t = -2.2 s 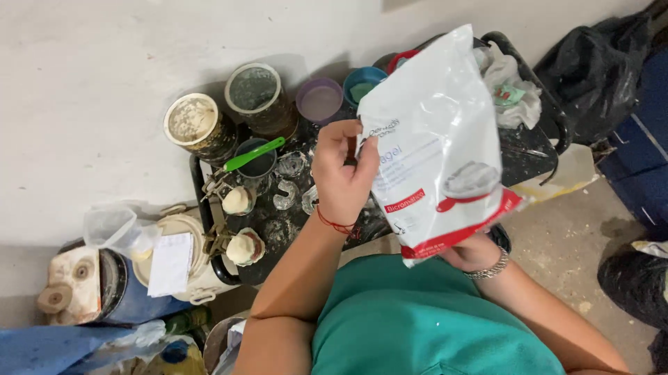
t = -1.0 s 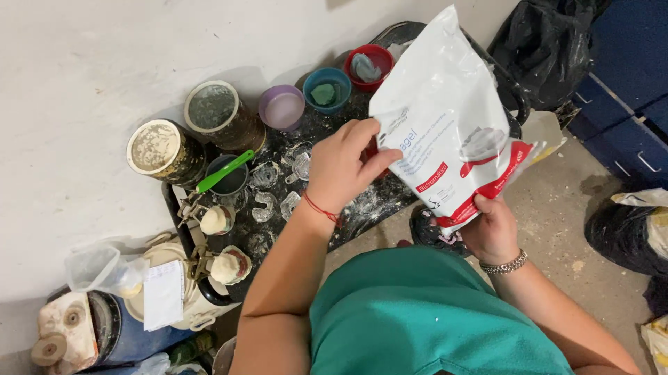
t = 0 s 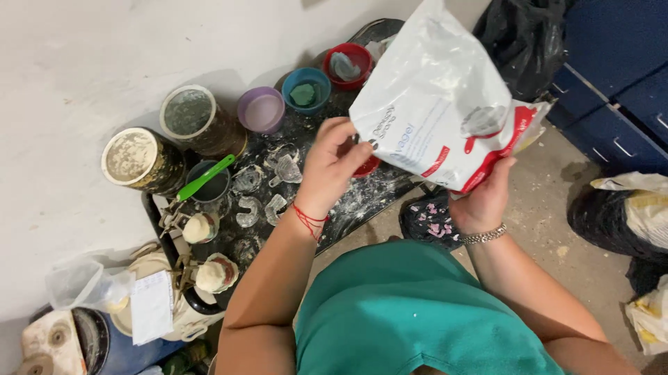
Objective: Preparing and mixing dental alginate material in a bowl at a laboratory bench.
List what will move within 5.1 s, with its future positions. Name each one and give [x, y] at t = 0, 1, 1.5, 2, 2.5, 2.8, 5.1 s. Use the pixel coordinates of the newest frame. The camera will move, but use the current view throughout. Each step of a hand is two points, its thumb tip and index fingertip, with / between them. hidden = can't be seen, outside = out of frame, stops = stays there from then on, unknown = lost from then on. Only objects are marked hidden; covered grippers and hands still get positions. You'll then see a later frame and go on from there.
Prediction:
white and red alginate pouch (nearly empty): [440, 104] [421, 113] [420, 99] [410, 97] [435, 96] [439, 98] [350, 124]
left hand: [372, 148]/[366, 130] [344, 132]/[321, 163] [336, 126]/[324, 158] [328, 113]/[338, 133] [342, 125]/[351, 132] [341, 135]/[348, 139] [325, 161]/[326, 158]
right hand: [514, 155]/[483, 131] [519, 135]/[510, 140] [453, 185]/[441, 181] [436, 178]/[428, 167] [475, 155]/[474, 157] [488, 144]/[486, 150] unknown

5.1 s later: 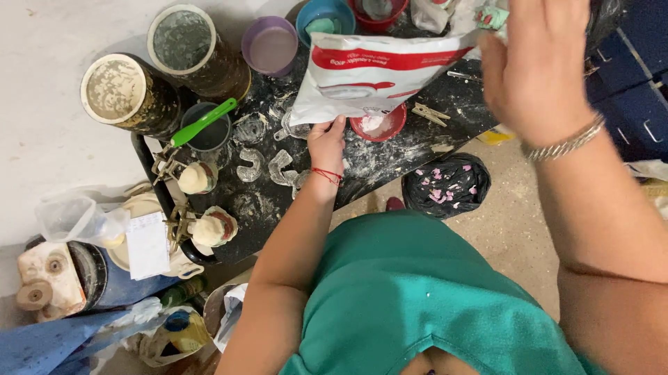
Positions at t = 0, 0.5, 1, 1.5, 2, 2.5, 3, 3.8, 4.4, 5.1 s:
white and red alginate pouch (nearly empty): [376, 75] [377, 72] [441, 86] [467, 92] [478, 96] [623, 220] [522, 225] [478, 176] [470, 175] [470, 175]
left hand: [342, 116]/[343, 112] [344, 114]/[343, 109] [340, 108]/[324, 76] [348, 118]/[341, 93] [349, 129]/[341, 102] [423, 184]/[431, 163] [432, 200]/[430, 196] [409, 180]/[400, 178] [409, 179]/[407, 168] [426, 181]/[433, 174]

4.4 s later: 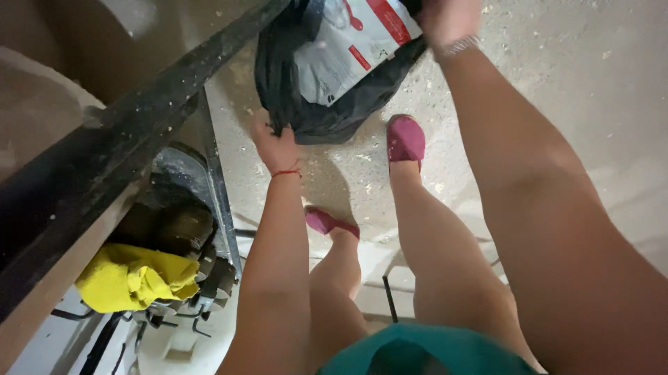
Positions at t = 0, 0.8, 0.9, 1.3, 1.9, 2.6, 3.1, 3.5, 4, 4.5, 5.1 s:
white and red alginate pouch (nearly empty): [355, 44] [355, 44] [355, 44] [372, 40] [403, 33] [383, 31] [387, 57] stops
black trash bin liner: [334, 78] [384, 76] [375, 67] [370, 64] [404, 66] [382, 65] [382, 65] [376, 73] [381, 87] [385, 85] [398, 101]
left hand: [285, 126]/[261, 109] [305, 123]/[299, 97] [341, 101]/[353, 82] [327, 64]/[338, 1] [339, 22]/outside [334, 103]/[342, 21] [347, 93]/[359, 76] [375, 102]/[368, 102] [376, 133]/[363, 134] [375, 119]/[405, 81] [412, 142]/[413, 136]
right hand: [432, 5]/[431, 6] [503, 74]/[509, 53] [464, 68]/[487, 51] [406, 52]/[387, 43] [457, 24]/[463, 14] [393, 54]/outside [473, 92]/[476, 81] [423, 77]/[425, 74] [422, 91]/[426, 86] [480, 28]/[484, 22] [498, 61]/[513, 54]

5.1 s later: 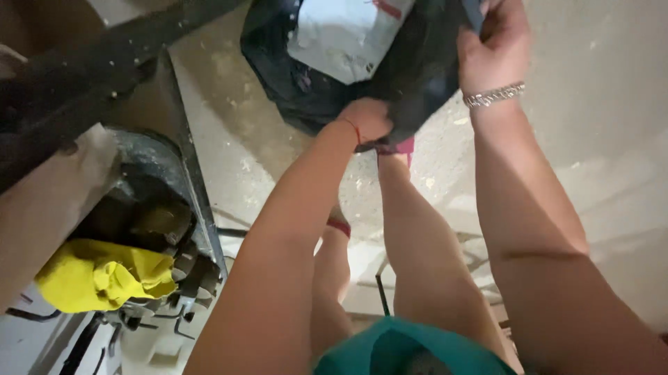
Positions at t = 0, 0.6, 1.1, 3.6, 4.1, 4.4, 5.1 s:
black trash bin liner: [360, 68] [353, 45] [320, 33] stops
left hand: [389, 126]/[390, 121] [361, 147]/[343, 91] [303, 353]/[301, 346] unknown
right hand: [466, 34]/[479, 24] [422, 72]/[480, 3] [638, 339]/[640, 329] unknown

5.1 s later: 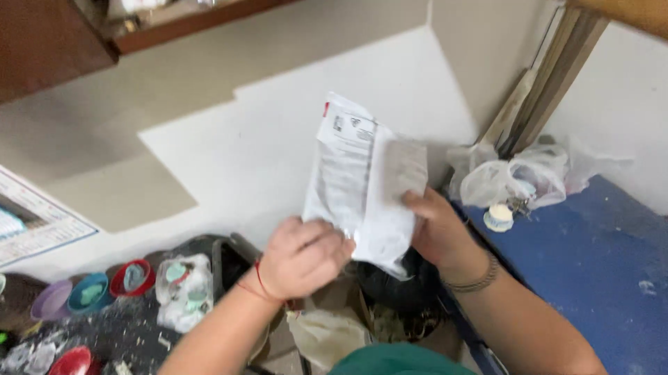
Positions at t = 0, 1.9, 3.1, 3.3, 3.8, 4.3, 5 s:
white and red alginate pouch (full): [365, 185] outside outside outside outside outside outside
left hand: [350, 239]/[348, 245] outside outside outside outside outside outside
right hand: [411, 194]/[391, 174] [230, 329]/[212, 331] outside outside outside outside outside

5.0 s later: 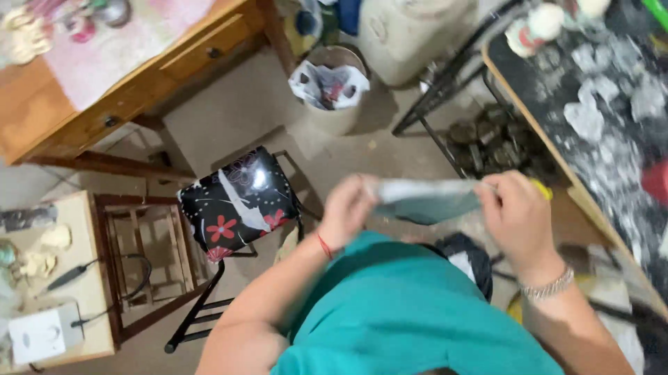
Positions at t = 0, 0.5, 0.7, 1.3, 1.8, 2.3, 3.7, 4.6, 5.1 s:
white and red alginate pouch (full): [426, 200] [386, 158] [393, 133] [314, 78] [191, 59] [205, 41] outside [666, 55] outside
metal upper dental impression tray: [584, 120] [584, 120] [584, 120] [584, 120] [584, 120] [584, 120] [584, 120] [627, 99] outside
left hand: [375, 194]/[379, 187] [347, 164]/[329, 157] [361, 142]/[359, 136] [294, 99]/[291, 91] [182, 80]/[191, 73] [188, 54]/[197, 52] [662, 65]/[640, 81] outside/[631, 21] outside
right hand: [482, 187]/[485, 190] [437, 128]/[440, 130] [436, 101]/[449, 98] [336, 29]/[324, 28] outside outside outside/[652, 301] [601, 123]/[584, 90] outside

